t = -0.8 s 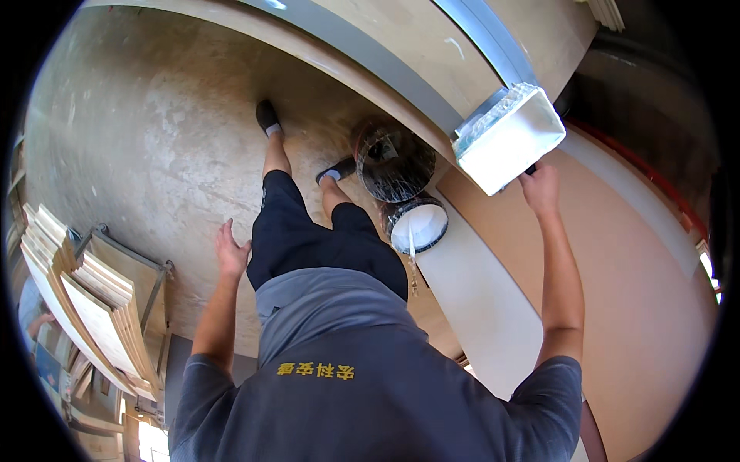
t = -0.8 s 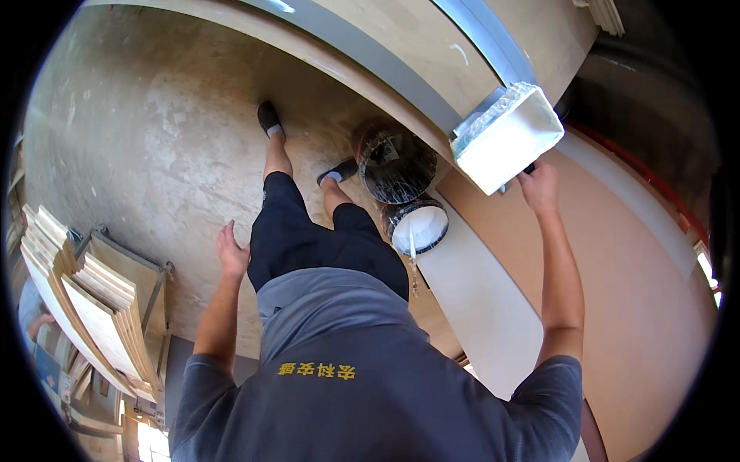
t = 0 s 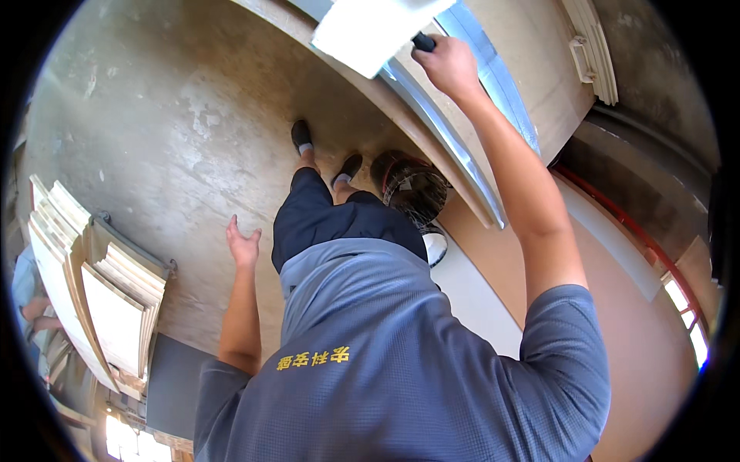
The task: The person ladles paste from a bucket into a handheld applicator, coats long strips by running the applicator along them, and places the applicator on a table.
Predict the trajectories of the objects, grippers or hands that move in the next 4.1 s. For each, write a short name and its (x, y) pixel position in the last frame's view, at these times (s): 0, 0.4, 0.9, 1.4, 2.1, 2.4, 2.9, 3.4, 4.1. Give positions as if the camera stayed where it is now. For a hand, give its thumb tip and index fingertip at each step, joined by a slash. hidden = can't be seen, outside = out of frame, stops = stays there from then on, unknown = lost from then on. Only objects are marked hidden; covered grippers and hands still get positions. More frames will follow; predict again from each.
white and teal paste applicator with black handle: (372, 25) (510, 191) (510, 257) (520, 229) (447, 122) (365, 33) outside hidden hidden
left hand: (259, 231)/(235, 216) (259, 230)/(237, 210) (249, 223)/(234, 194) (239, 243)/(217, 219) (235, 231)/(209, 217) (206, 202)/(183, 193) (124, 144)/(110, 143) (99, 142)/(92, 148) (49, 90)/(50, 94)
right hand: (421, 55)/(427, 49) (506, 209)/(519, 191) (513, 270)/(515, 265) (524, 246)/(527, 244) (469, 154)/(470, 147) (397, 69)/(404, 65) outside unknown

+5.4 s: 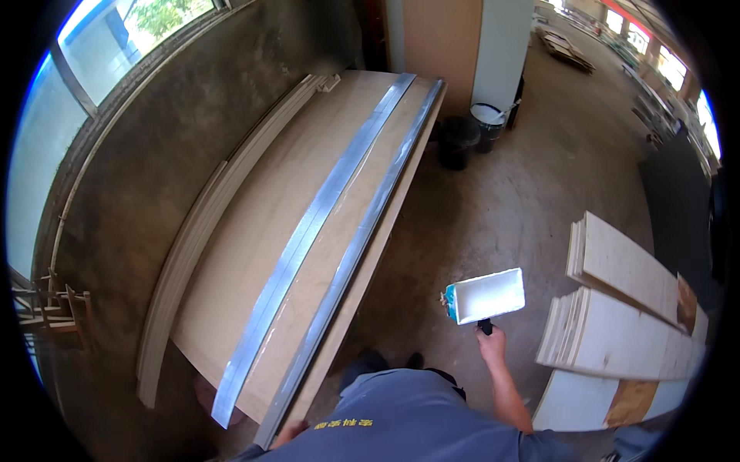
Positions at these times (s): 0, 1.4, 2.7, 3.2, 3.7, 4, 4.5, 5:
white and teal paste applicator with black handle: (484, 297) (334, 51) (330, 64) (326, 65) (330, 65) (336, 63) stops
long shiny blue strip: (310, 236) (310, 236) (310, 236) (310, 236) (310, 236) (310, 236) (310, 236) (373, 193)
left hand: (306, 411)/(306, 417) (345, 145)/(333, 151) (345, 146)/(332, 150) unknown
right hand: (476, 328)/(480, 336) (343, 67)/(349, 69) (341, 77)/(349, 78) (337, 76)/(341, 77) (339, 80)/(346, 80) (341, 83)/(349, 84) (394, 67)/(397, 69) (430, 52)/(428, 58)

